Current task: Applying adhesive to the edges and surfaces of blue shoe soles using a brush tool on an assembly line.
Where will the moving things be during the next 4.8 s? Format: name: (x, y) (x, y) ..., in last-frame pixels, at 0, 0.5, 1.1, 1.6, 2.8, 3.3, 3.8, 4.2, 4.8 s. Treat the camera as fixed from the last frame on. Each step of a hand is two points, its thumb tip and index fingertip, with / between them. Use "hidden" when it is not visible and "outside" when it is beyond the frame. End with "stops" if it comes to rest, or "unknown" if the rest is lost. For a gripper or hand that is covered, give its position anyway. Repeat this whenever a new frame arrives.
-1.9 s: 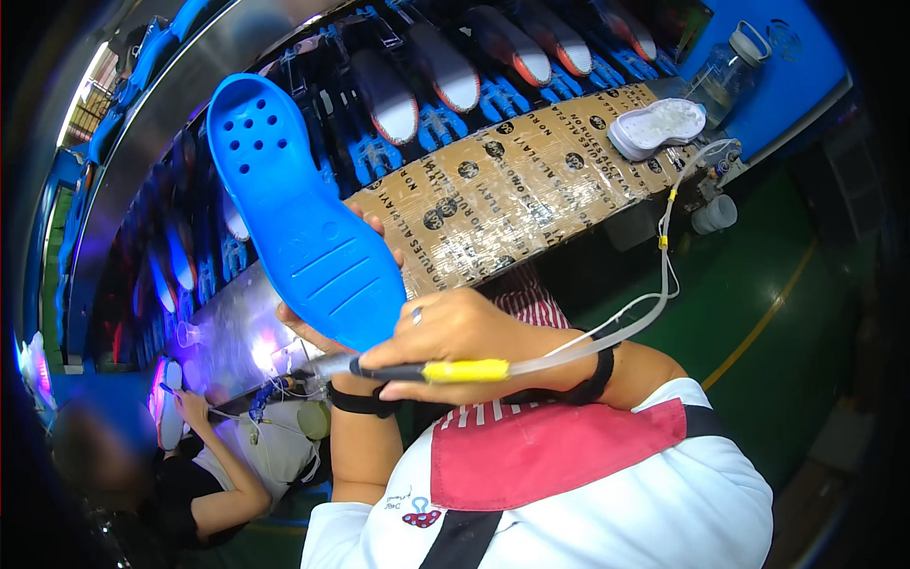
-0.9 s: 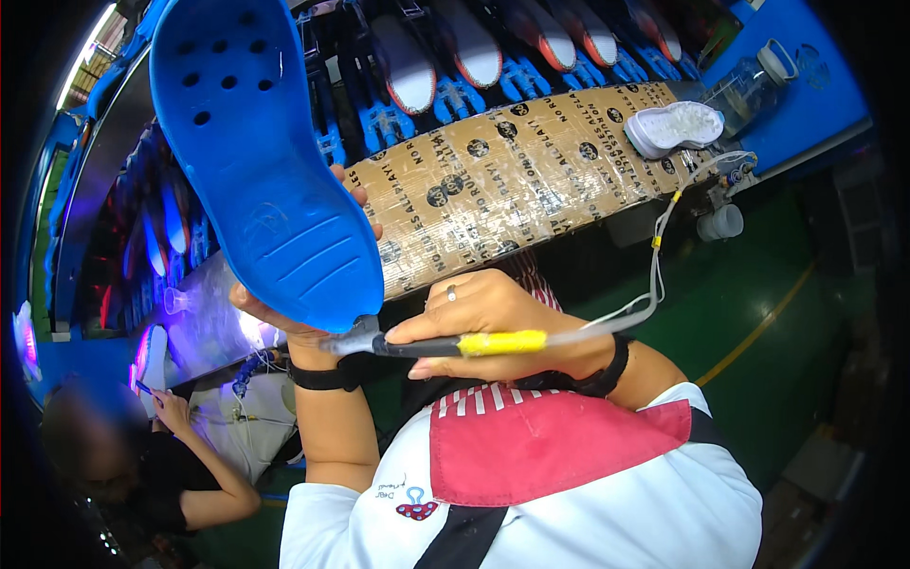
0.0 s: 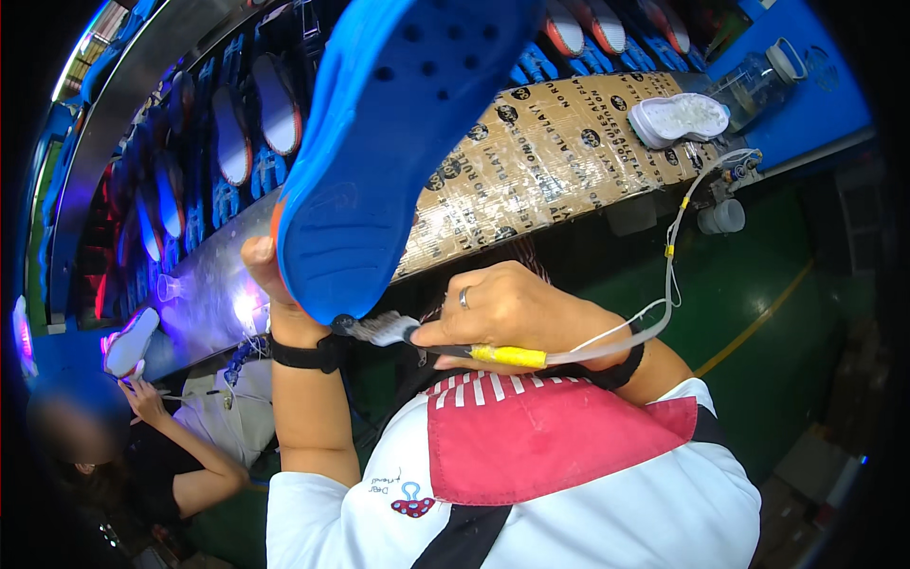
glue brush with yellow-taped handle and tube: (448, 349) (458, 354) (469, 349) (457, 315) (461, 316) (482, 276) (536, 248) (521, 258) (528, 261)
blue shoe sole with orange trim: (381, 156) (441, 216) (415, 255) (391, 255) (355, 250) (352, 254) (336, 255) (350, 255) (353, 243)
left hand: (259, 240)/(331, 170) (329, 209)/(385, 201) (325, 223)/(370, 218) (298, 236)/(341, 232) (275, 246)/(329, 228) (263, 262)/(315, 241) (238, 293)/(285, 252) (246, 307)/(298, 256) (243, 299)/(295, 241)
right hand: (446, 362)/(430, 345) (453, 379)/(432, 362) (465, 367)/(446, 349) (454, 327)/(438, 313) (450, 329)/(437, 305) (469, 286)/(467, 253) (513, 267)/(514, 230) (498, 275)/(497, 240) (502, 278)/(505, 243)

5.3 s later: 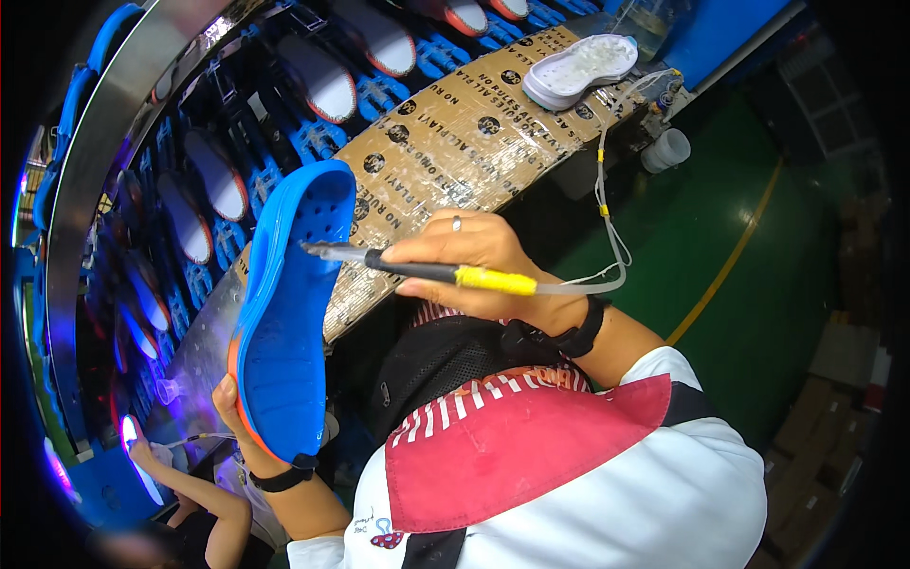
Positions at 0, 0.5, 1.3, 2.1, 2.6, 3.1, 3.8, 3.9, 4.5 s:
glue brush with yellow-taped handle and tube: (424, 270) (427, 290) (433, 313) (447, 311) (442, 306) (426, 321) (452, 222) (446, 239) (510, 205)
blue shoe sole with orange trim: (289, 310) (283, 310) (306, 334) (323, 349) (312, 349) (309, 341) (333, 312) (330, 310) (129, 195)
left hand: (222, 379)/(252, 319) (214, 368)/(243, 315) (233, 376)/(271, 334) (239, 388)/(285, 343) (234, 390)/(271, 352) (230, 390)/(266, 353) (256, 373)/(299, 307) (257, 373)/(299, 304) (90, 311)/(124, 202)
right hand: (410, 293)/(395, 257) (417, 315)/(402, 286) (430, 342)/(403, 319) (444, 342)/(415, 325) (435, 333)/(413, 315) (423, 340)/(399, 325) (425, 246)/(419, 219) (422, 261)/(414, 230) (492, 218)/(483, 192)

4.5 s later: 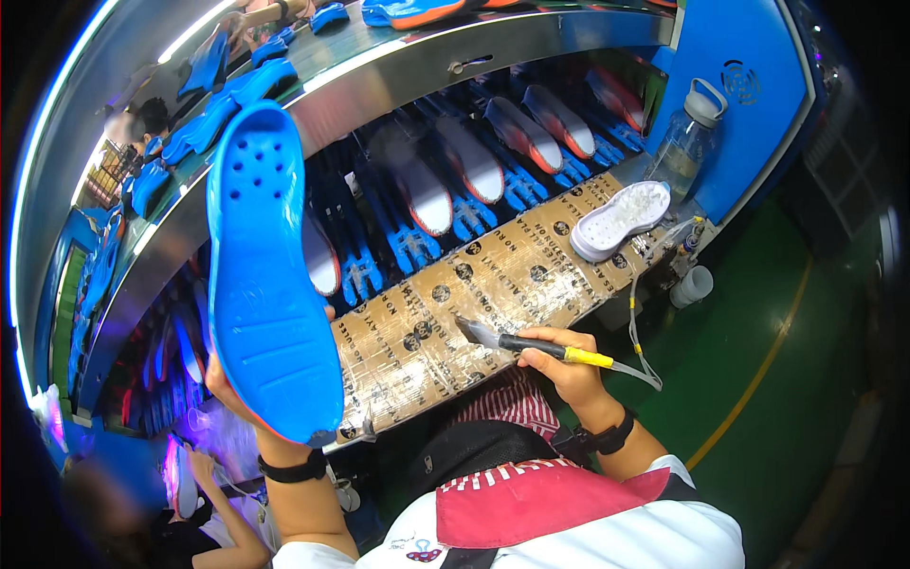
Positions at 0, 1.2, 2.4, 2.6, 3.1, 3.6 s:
glue brush with yellow-taped handle and tube: (537, 346) (616, 330) (595, 328) (617, 333) (628, 335) (638, 338)
blue shoe sole with orange trim: (267, 277) (221, 105) hidden hidden hidden hidden
blue shoe sole with orange trim: hidden (331, 29) (331, 29) (347, 19) (306, 26) (309, 24)
left hand: (213, 343)/(261, 280) (293, 77)/(292, 46) (293, 43)/(239, 42) (401, 17)/outside (280, 30)/(237, 43) (333, 40)/(298, 39)
right hand: (524, 354)/(520, 334) (609, 332)/(604, 318) (584, 335)/(581, 319) (605, 336)/(603, 321) (618, 338)/(616, 322) (629, 340)/(628, 326)

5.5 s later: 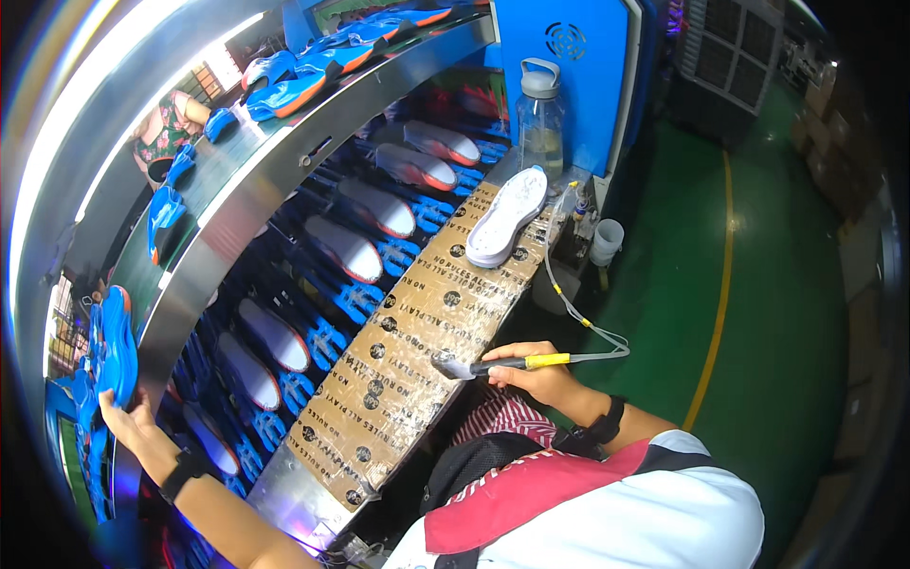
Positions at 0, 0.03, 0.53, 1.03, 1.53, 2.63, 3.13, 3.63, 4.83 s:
glue brush with yellow-taped handle and tube: (502, 364) (503, 363) (504, 357) (471, 356) (398, 448) (405, 485) (398, 476) (423, 487) (425, 444)
blue shoe sole with orange trim: (118, 346) (121, 346) (154, 361) (337, 387) (375, 396) (292, 418) (257, 427) (364, 394) (373, 427)
left hand: (107, 383)/(113, 378) (109, 387)/(114, 381) (150, 388)/(159, 331) (330, 422)/(381, 382) (383, 448)/(411, 420) (300, 455)/(347, 405) (269, 468)/(314, 412) (330, 435)/(357, 428) (343, 440)/(368, 440)
right hand: (493, 372)/(484, 359) (494, 371)/(485, 358) (497, 366)/(487, 353) (464, 367)/(452, 356) (386, 448)/(368, 435) (395, 494)/(375, 479) (399, 502)/(375, 481) (427, 502)/(406, 495) (433, 460)/(407, 449)

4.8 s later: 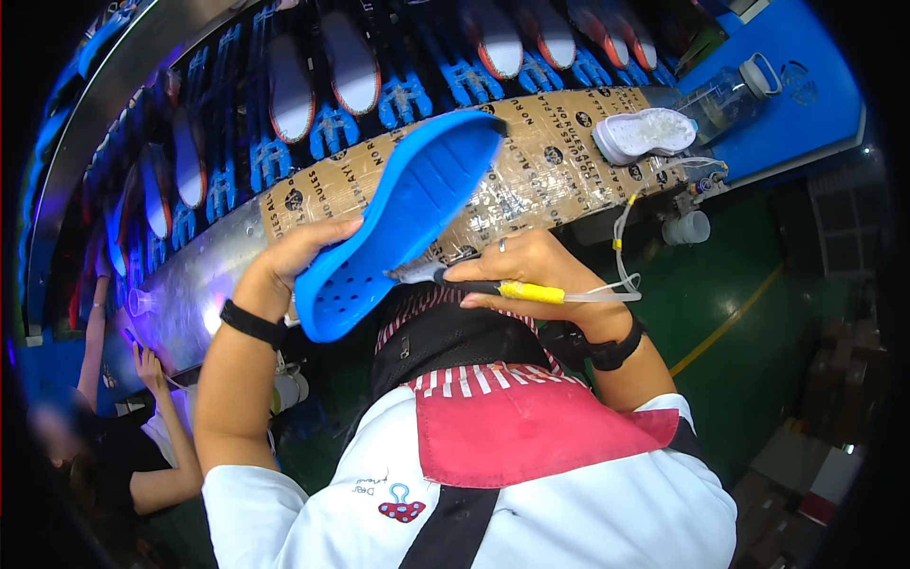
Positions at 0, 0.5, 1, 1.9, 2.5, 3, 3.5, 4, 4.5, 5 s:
glue brush with yellow-taped handle and tube: (476, 284) (500, 259) (443, 235) (377, 300) (409, 344) (413, 336) (428, 365) (425, 374) (417, 350) (444, 351)
blue shoe sole with orange trim: (402, 225) (332, 230) (351, 201) (326, 169) (263, 160) (246, 147) (336, 156) (414, 214) (412, 255) (378, 258)
left hand: (359, 222)/(382, 237) (273, 259)/(340, 222) (282, 256)/(347, 202) (281, 250)/(358, 175) (211, 273)/(290, 154) (192, 280)/(277, 150) (207, 247)/(314, 160) (292, 212)/(357, 192) (316, 219)/(367, 221) (292, 221)/(337, 222)
right hand: (470, 308)/(453, 279) (487, 280)/(480, 247) (406, 242)/(404, 208) (351, 300)/(343, 267) (390, 377)/(369, 336) (393, 358)/(380, 312) (415, 386)/(393, 358) (421, 398)/(409, 376) (412, 364)/(397, 347) (437, 369)/(421, 350)

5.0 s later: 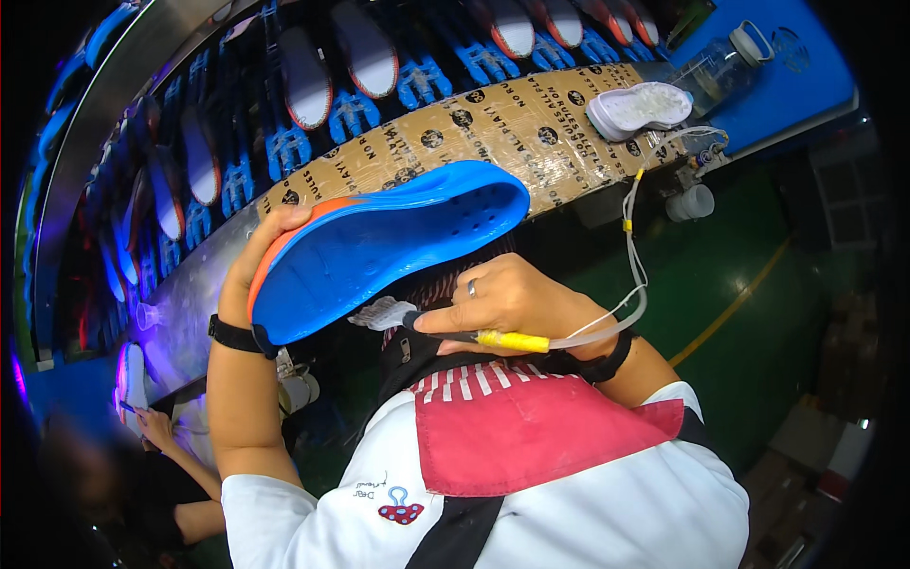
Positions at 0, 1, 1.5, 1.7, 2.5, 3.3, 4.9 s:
glue brush with yellow-taped handle and tube: (452, 330) (459, 287) (446, 313) (471, 275) (616, 225) (675, 254) (676, 270)
blue shoe sole with orange trim: (381, 245) (348, 241) (347, 220) (350, 221) outside hidden outside
left hand: (293, 207)/(338, 208) (272, 219)/(318, 218) (265, 208)/(317, 201) (276, 223)/(327, 200) (221, 13)/outside unknown
right hand: (446, 350)/(428, 330) (453, 298)/(440, 275) (441, 326)/(426, 302) (451, 306)/(439, 265) (598, 237)/(591, 204) (668, 255)/(663, 234) (671, 271)/(666, 251)

